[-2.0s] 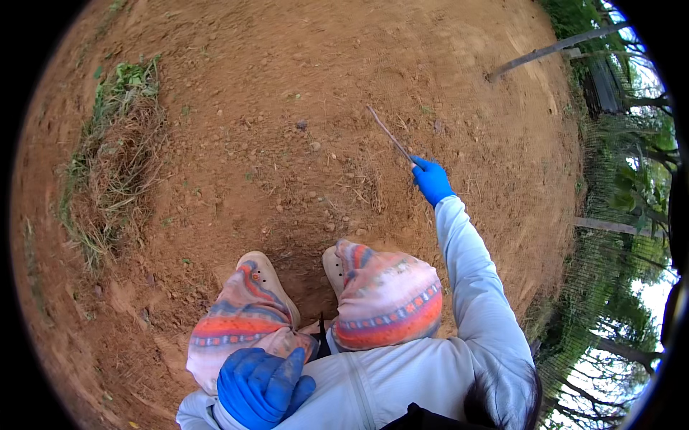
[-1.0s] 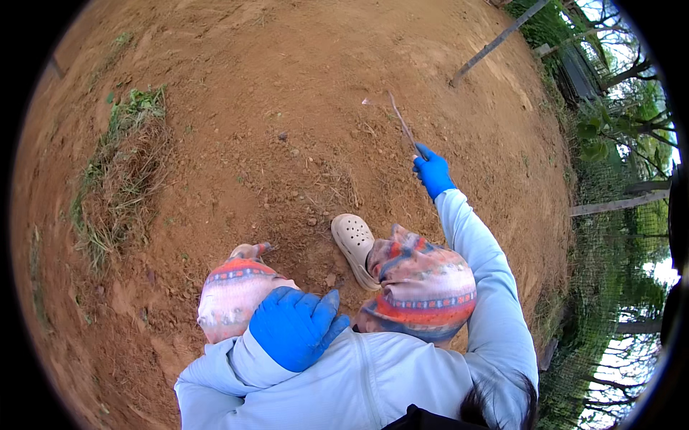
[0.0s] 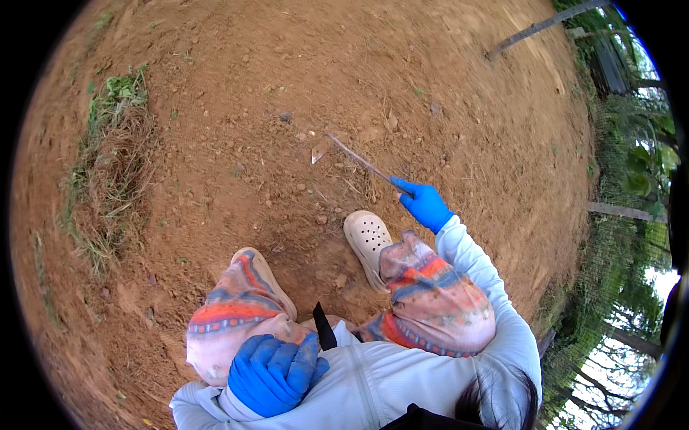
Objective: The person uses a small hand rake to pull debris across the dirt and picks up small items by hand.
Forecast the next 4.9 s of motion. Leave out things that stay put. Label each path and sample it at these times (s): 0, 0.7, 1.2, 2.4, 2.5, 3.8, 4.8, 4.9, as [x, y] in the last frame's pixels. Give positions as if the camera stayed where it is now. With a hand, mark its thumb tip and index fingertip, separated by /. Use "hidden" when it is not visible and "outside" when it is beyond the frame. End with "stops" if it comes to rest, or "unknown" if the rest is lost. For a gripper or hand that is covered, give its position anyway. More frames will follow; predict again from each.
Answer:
small metal hand rake: [364, 162] [364, 161] [278, 103] [303, 94] [320, 94] [195, 175] [297, 159] [309, 133]
pale triangular shard: hidden hidden [263, 98] [183, 209] [152, 226] stops
small dark gray stone: [285, 117] [285, 117] [285, 117] [285, 117] [285, 117] [164, 217] [165, 210] [165, 210]
left hand: [319, 362]/[312, 341] [289, 359]/[278, 333] [287, 351]/[275, 326] [297, 362]/[283, 337] [296, 362]/[282, 338] [273, 366]/[272, 356] [276, 377]/[265, 363] [284, 373]/[271, 355]
right hand: [399, 197]/[395, 180] [401, 193]/[399, 181] [328, 126]/[326, 114] [349, 130]/[346, 114] [357, 128]/[354, 112] [239, 180]/[239, 169] [340, 177]/[338, 167] [344, 160]/[345, 150]

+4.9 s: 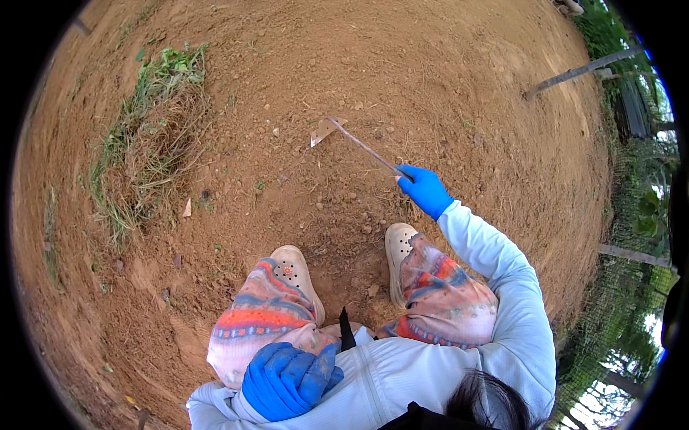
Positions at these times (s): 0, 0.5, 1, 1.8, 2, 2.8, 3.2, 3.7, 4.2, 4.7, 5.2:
small metal hand rake: [366, 148] [380, 125] [452, 179] [473, 200] [410, 200] [424, 202] [425, 181] [385, 192] [393, 191] [440, 172] [419, 154]
left hand: [335, 370]/[331, 351] [347, 361]/[344, 337] [350, 365]/[349, 340] [359, 363]/[359, 336] [369, 365]/[370, 340] [377, 357]/[377, 332] [373, 359]/[374, 330] [370, 357]/[370, 327] [365, 356]/[366, 327] [359, 352]/[359, 324] [359, 347]/[357, 321]
right hand: [397, 178]/[396, 170] [410, 152]/[410, 145] [477, 217]/[477, 209] [491, 230]/[492, 222] [454, 223]/[451, 214] [469, 218]/[465, 210] [466, 200]/[463, 192] [435, 199]/[430, 193] [443, 201]/[439, 194] [474, 200]/[472, 192] [458, 179]/[455, 171]

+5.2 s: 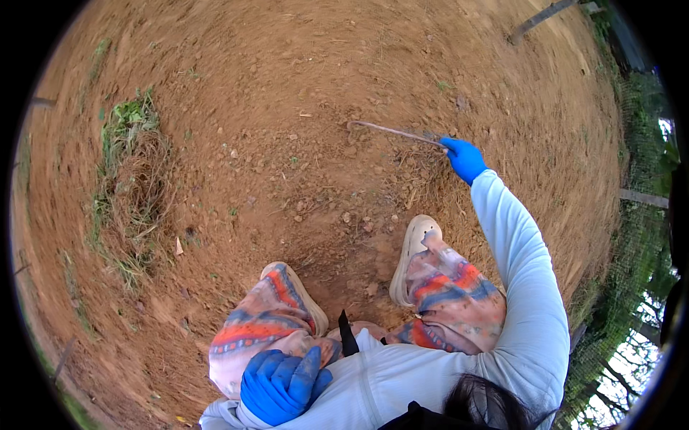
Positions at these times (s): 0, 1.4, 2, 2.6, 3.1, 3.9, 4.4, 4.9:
small metal hand rake: [398, 132] [321, 81] [408, 62] [448, 80] [444, 99] [481, 173] [449, 216] [438, 103]
bunch of dry grass and roots: hidden hidden hidden hidden hidden [420, 185] [420, 185] [401, 194]
left hand: [325, 375]/[315, 354] [325, 369]/[312, 347] [323, 369]/[314, 347] [319, 360]/[314, 336] [323, 372]/[319, 350] [325, 412]/[321, 405] [247, 415]/[244, 391] [246, 413]/[246, 390]
right hand: [448, 152]/[444, 143] [363, 100]/[365, 93] [435, 91]/[437, 88] [469, 114]/[468, 110] [466, 134]/[468, 128] [476, 206]/[475, 204] [451, 253]/[455, 243] [436, 134]/[435, 132]

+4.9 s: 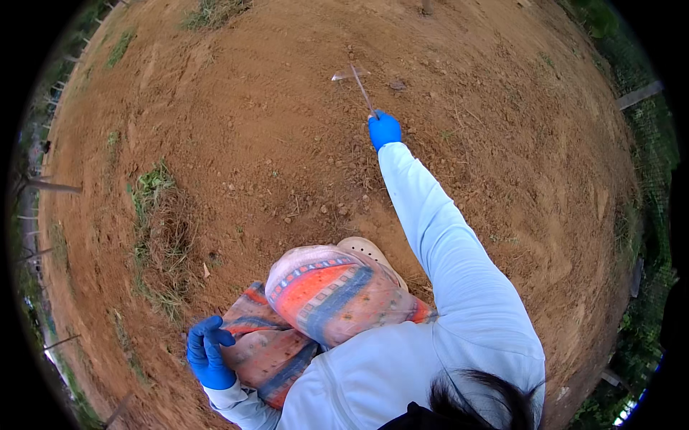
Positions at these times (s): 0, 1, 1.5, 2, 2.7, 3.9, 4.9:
small metal hand rake: [364, 92] [414, 191] [437, 213] [451, 128] [436, 207] [445, 180] [435, 194]
bunch of dry grass and roots: [368, 177] [397, 186] [400, 202] stops
left hand: [209, 333]/[217, 321] [211, 328]/[221, 315] [211, 327]/[218, 313] [224, 315]/[230, 304] [222, 306]/[230, 295] [212, 322]/[220, 309] [207, 329]/[213, 312]
right hand: [373, 116]/[376, 116] [436, 228]/[437, 217] [465, 245]/[465, 236] [456, 160]/[454, 164] [428, 246]/[426, 247] [435, 219]/[435, 221] [428, 235]/[431, 237]

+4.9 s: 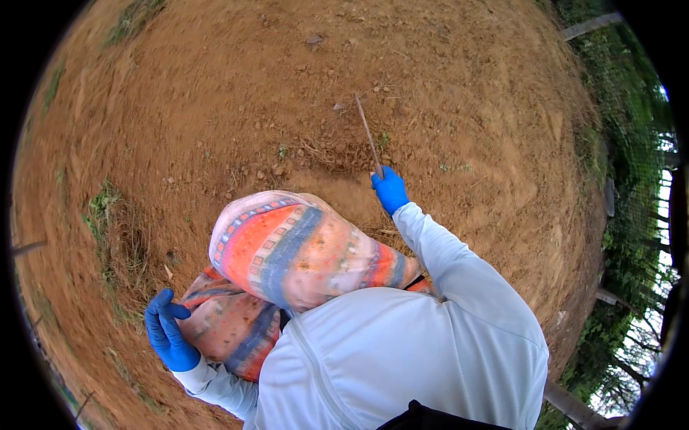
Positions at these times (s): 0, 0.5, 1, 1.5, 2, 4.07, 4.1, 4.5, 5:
small metal hand rake: [368, 134] [376, 167] [296, 151] [281, 159] [364, 148] [411, 127] stops
bunch of dry grass and roots: [339, 154] [343, 161] [309, 158] [303, 151] [346, 154] [351, 132] [353, 139] [382, 134] [381, 149]
left hand: [163, 313]/[167, 296] [163, 327]/[165, 310] [164, 324]/[167, 309] [166, 321]/[170, 306] [165, 322]/[169, 308] [168, 319]/[172, 303] [168, 318]/[172, 302] [157, 320]/[159, 304] [145, 305]/[150, 292]
right hand: [371, 176]/[375, 178] [402, 197]/[403, 195] [331, 166]/[334, 166] [321, 173]/[323, 171] [400, 168]/[401, 165] [325, 149]/[334, 126] [322, 159]/[326, 133] [381, 147]/[387, 130] [390, 212]/[392, 208]

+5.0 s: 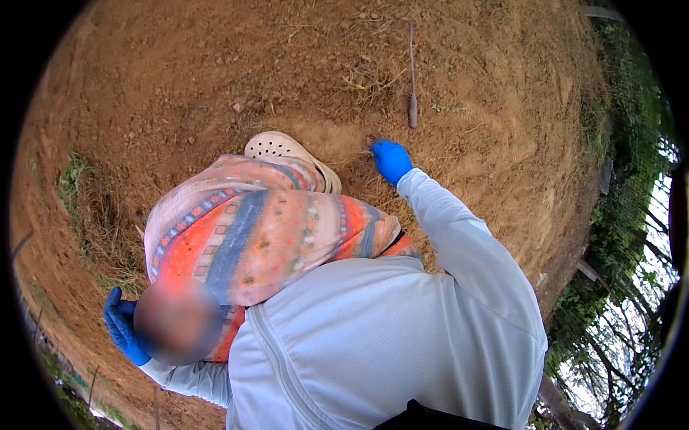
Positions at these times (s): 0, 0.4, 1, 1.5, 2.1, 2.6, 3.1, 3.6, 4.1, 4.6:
bunch of dry grass and roots: [368, 80] [368, 80] [369, 83] [370, 73] [395, 50] [367, 32] [307, 54] [269, 83] [262, 80] [315, 68]
left hand: [113, 310]/[115, 289] [119, 320]/[119, 298] [126, 327]/[125, 307] [119, 311]/[122, 291] [116, 291]/[121, 276] [117, 292]/[122, 274] [121, 295]/[126, 280] [116, 290]/[127, 278] [114, 292]/[128, 281] [121, 301]/[130, 287]
right hand: [375, 153]/[377, 147] [350, 122]/[351, 110] [374, 100]/[376, 91] [364, 94]/[369, 73] [380, 54]/[397, 40] [355, 38]/[365, 23] [310, 62]/[314, 42] [275, 86]/[264, 71] [267, 89]/[260, 73] [327, 78]/[320, 57]

